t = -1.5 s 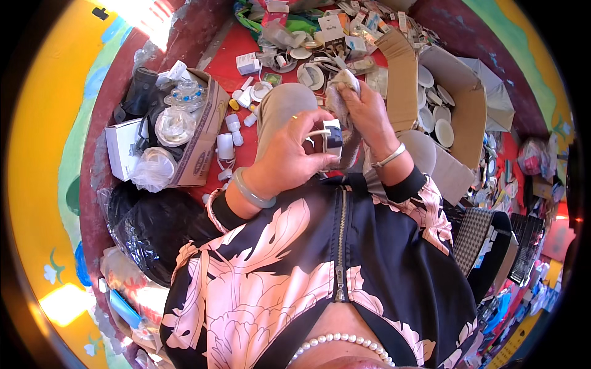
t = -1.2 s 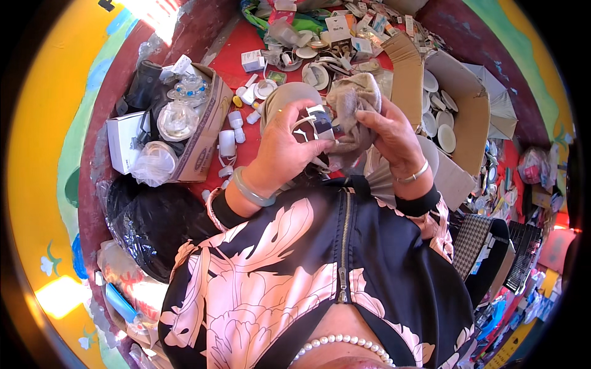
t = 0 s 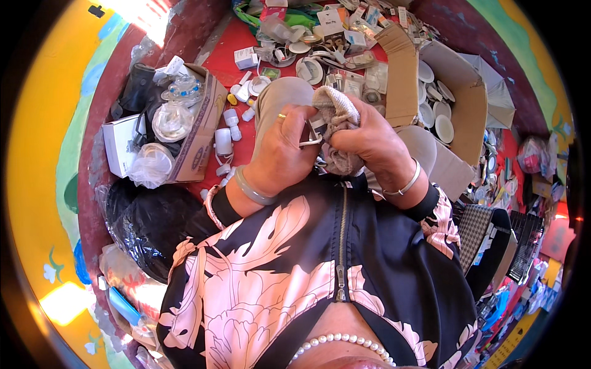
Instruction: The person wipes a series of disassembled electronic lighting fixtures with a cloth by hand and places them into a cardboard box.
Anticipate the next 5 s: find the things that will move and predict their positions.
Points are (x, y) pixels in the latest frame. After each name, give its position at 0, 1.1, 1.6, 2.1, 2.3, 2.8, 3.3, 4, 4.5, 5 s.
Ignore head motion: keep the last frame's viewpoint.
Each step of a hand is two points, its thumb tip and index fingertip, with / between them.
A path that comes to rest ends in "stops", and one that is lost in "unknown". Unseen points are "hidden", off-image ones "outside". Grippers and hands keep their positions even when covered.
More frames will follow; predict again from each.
white LED driver box wired to a round downlight: (317, 124) (306, 116) (310, 117) (319, 128) (312, 126) (311, 118) (303, 112) (299, 95) (299, 95) (294, 92)
beige wiping cloth: (339, 127) (340, 131) (344, 139) (355, 156) (341, 153) (347, 146) (346, 140) (322, 106) (315, 113) (367, 124)
left hand: (315, 139)/(312, 113) (315, 131)/(301, 103) (316, 131)/(305, 104) (318, 143)/(317, 114) (313, 141)/(309, 113) (312, 134)/(305, 107) (307, 128)/(285, 88) (287, 107)/(286, 88) (268, 106)/(283, 89) (268, 108)/(275, 87)
right hand: (332, 136)/(317, 106) (333, 138)/(330, 115) (334, 131)/(335, 117) (338, 139)/(327, 115) (332, 139)/(321, 113) (342, 119)/(337, 107) (344, 114)/(339, 105) (330, 106)/(321, 91) (326, 109)/(318, 93) (389, 85)/(387, 68)

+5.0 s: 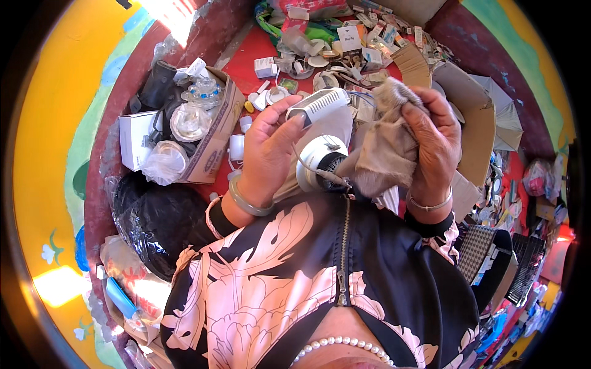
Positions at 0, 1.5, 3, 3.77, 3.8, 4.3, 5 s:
white LED driver box wired to a round downlight: (319, 105) (343, 119) (342, 100) (329, 114) (329, 114) (330, 119) (331, 112)
beige wiping cloth: (384, 140) (364, 128) (331, 133) (366, 147) (366, 147) (366, 153) (379, 146)
left hand: (293, 118)/(300, 98) (338, 146)/(333, 107) (317, 113)/(322, 100) (324, 142)/(322, 97) (326, 143)/(322, 98) (329, 148)/(324, 102) (320, 136)/(321, 96)
right hand: (406, 106)/(405, 90) (372, 113)/(370, 101) (338, 125)/(334, 116) (367, 122)/(366, 105) (367, 123)/(365, 105) (374, 127)/(364, 111) (385, 121)/(383, 107)

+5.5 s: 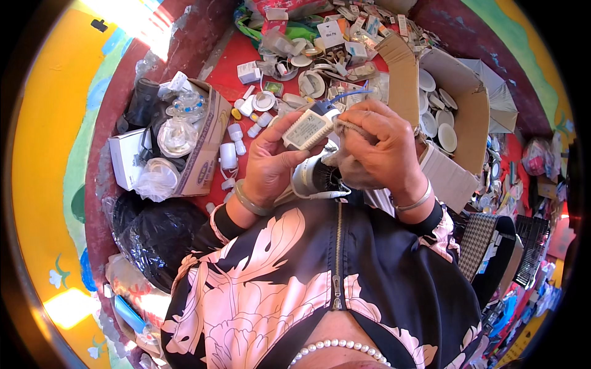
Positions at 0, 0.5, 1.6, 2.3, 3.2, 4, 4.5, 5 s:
white LED driver box wired to a round downlight: (308, 128) (307, 127) (317, 128) (312, 126) (305, 130) (309, 149) (314, 141) (326, 137)
beige wiping cloth: (352, 155) (368, 160) hidden (372, 158) (358, 161) (360, 160) (354, 164) (348, 138)
left hand: (305, 156)/(302, 112) (297, 154)/(294, 108) (322, 153)/(315, 112) (303, 150)/(303, 111) (295, 158)/(292, 117) (284, 164)/(303, 131) (301, 157)/(307, 127) (324, 150)/(317, 127)
right hand: (351, 131)/(344, 119) (379, 133)/(366, 122) (336, 136)/(328, 127) (380, 141)/(380, 125) (364, 148)/(361, 133) (371, 138)/(362, 124) (360, 138)/(352, 128) (359, 133)/(351, 116)

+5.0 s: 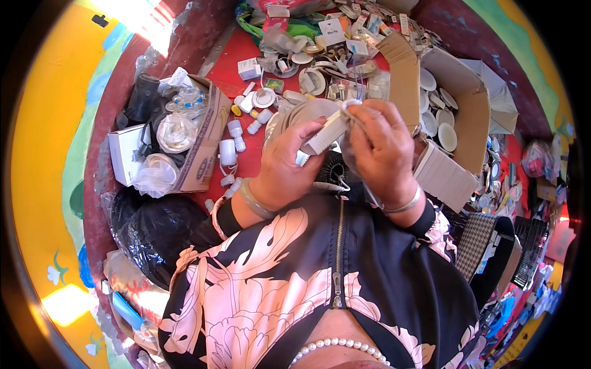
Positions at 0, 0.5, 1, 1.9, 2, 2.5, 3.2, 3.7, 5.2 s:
white LED driver box wired to a round downlight: (327, 133) (326, 128) (339, 126) (323, 111) (322, 113) (321, 108) (324, 115) (313, 104) (311, 125)
beige wiping cloth: (349, 134) (342, 157) (329, 175) (337, 101) (328, 110) (303, 154) (340, 109) (310, 164) (341, 159)
left hand: (325, 146)/(318, 123) (310, 150)/(315, 114) (316, 155)/(326, 133) (304, 118)/(316, 102) (303, 117)/(316, 102) (292, 113)/(307, 100) (302, 119)/(324, 103) (295, 117)/(315, 98) (319, 146)/(307, 106)
right hand: (360, 129)/(353, 111) (347, 135)/(340, 122) (338, 166)/(332, 159) (345, 127)/(338, 109) (338, 132)/(329, 115) (325, 157)/(309, 149) (346, 118)/(339, 96) (338, 157)/(318, 152) (368, 139)/(345, 122)

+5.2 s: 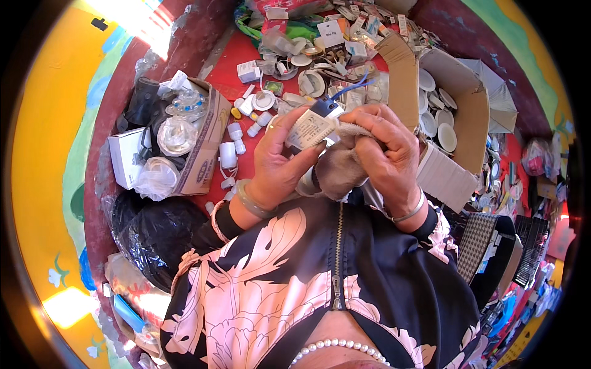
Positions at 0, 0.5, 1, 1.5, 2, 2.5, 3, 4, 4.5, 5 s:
white LED driver box wired to a round downlight: (311, 127) (307, 117) (322, 142) (326, 141) (306, 121) (302, 110) (313, 133) (293, 122) (285, 118) (281, 118)
beige wiping cloth: (341, 161) (357, 149) (349, 149) (349, 148) (348, 126) (300, 153) (326, 130) (298, 114) (367, 103) (299, 120)
left hand: (320, 149)/(307, 109) (297, 133)/(304, 107) (316, 150)/(329, 131) (329, 148)/(336, 127) (286, 110)/(314, 103) (278, 104)/(310, 103) (293, 112)/(327, 110) (282, 100)/(305, 96) (277, 106)/(294, 104) (267, 105)/(296, 94)
right hand: (368, 141)/(345, 125) (378, 141)/(363, 119) (361, 146)/(351, 133) (358, 152)/(355, 137) (368, 114)/(362, 79) (316, 157)/(297, 141) (331, 129)/(319, 114) (323, 129)/(306, 111) (392, 76)/(387, 58) (319, 135)/(294, 119)

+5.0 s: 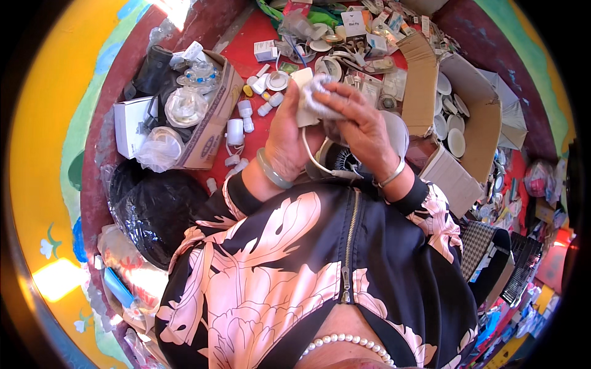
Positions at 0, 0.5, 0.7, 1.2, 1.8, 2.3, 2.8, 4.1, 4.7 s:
white LED driver box wired to a round downlight: (304, 96) (319, 98) (316, 97) (308, 96) (311, 97) hidden hidden (328, 108) (339, 97)
beige wiping cloth: (323, 100) (347, 87) (319, 111) (359, 112) (370, 111) (332, 99) (331, 112) (437, 91) (446, 105)
left hand: (292, 80)/(322, 74) (304, 82)/(336, 75) (303, 86)/(334, 88) (299, 86)/(326, 88) (300, 83)/(331, 89) (316, 89)/(345, 84) (324, 94)/(348, 99) (318, 87)/(336, 93) (336, 98)/(346, 86)
right hand: (342, 118)/(320, 97) (361, 95)/(342, 75) (340, 123)/(318, 114) (371, 121)/(359, 103) (388, 111)/(380, 92) (356, 129)/(349, 96) (344, 133)/(342, 108) (460, 109)/(450, 91) (481, 128)/(467, 91)

